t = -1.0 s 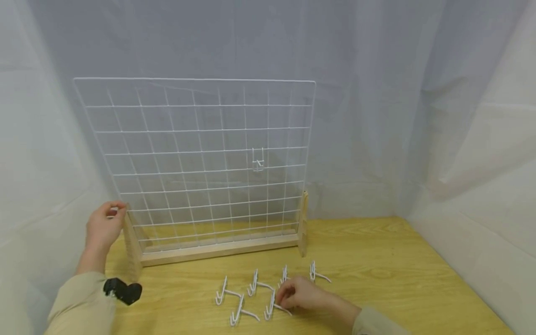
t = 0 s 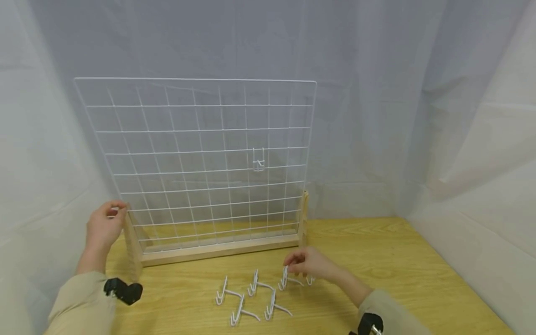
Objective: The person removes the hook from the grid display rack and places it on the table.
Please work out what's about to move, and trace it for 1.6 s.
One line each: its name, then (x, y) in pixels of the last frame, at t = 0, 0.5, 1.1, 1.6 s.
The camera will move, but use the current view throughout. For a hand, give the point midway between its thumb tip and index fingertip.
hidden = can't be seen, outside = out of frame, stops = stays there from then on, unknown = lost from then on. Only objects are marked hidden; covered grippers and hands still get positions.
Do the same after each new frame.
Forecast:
right hand: (279, 264) (283, 248) (288, 232) (286, 222)

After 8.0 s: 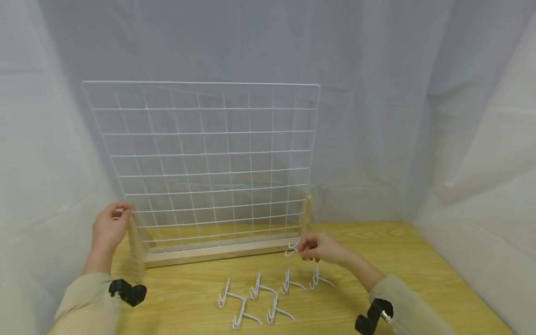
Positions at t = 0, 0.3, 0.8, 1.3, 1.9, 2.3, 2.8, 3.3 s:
white metal display hook: (293, 248) (296, 259) (297, 273) (298, 288) (300, 297) (300, 299) (301, 302) (302, 303)
right hand: (292, 252) (295, 261) (296, 274) (298, 285) (299, 294) (299, 297) stops

